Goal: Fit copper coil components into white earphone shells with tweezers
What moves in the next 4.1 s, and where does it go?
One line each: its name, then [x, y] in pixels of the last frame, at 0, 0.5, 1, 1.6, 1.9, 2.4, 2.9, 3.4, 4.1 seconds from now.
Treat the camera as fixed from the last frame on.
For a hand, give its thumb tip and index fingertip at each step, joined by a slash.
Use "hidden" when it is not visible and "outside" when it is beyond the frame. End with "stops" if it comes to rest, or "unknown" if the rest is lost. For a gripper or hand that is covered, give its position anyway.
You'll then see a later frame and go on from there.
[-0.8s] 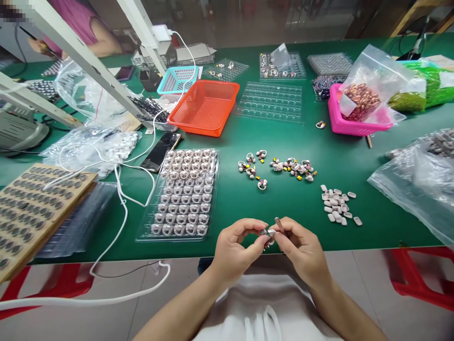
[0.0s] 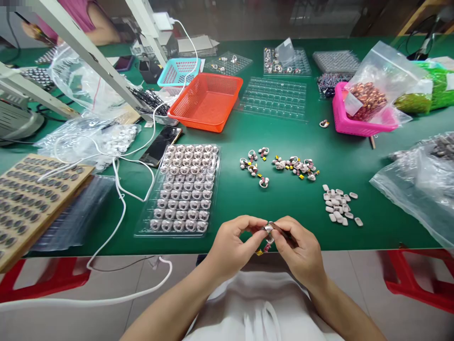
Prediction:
white earphone shell with wired components: [268, 229] [266, 231] [268, 235] [269, 232] [265, 229] [267, 229] [271, 230] [269, 233] [269, 245]
metal tweezers: [285, 235] [284, 236] [286, 241] [286, 239] [282, 238] [283, 241] [286, 243] [288, 244] [289, 248]
left hand: [265, 233]/[269, 229] [263, 233]/[268, 229] [263, 233]/[268, 229] [264, 232]/[274, 229] [265, 231]/[270, 223] [265, 229]/[268, 223] [268, 234]/[270, 229] [268, 236]/[269, 232] [271, 251]/[266, 246]
right hand: [275, 231]/[270, 232] [274, 232]/[267, 231] [276, 236]/[271, 233] [277, 236]/[271, 232] [274, 236]/[269, 229] [273, 236]/[269, 231] [274, 234]/[272, 229] [274, 239]/[270, 233] [274, 248]/[271, 250]

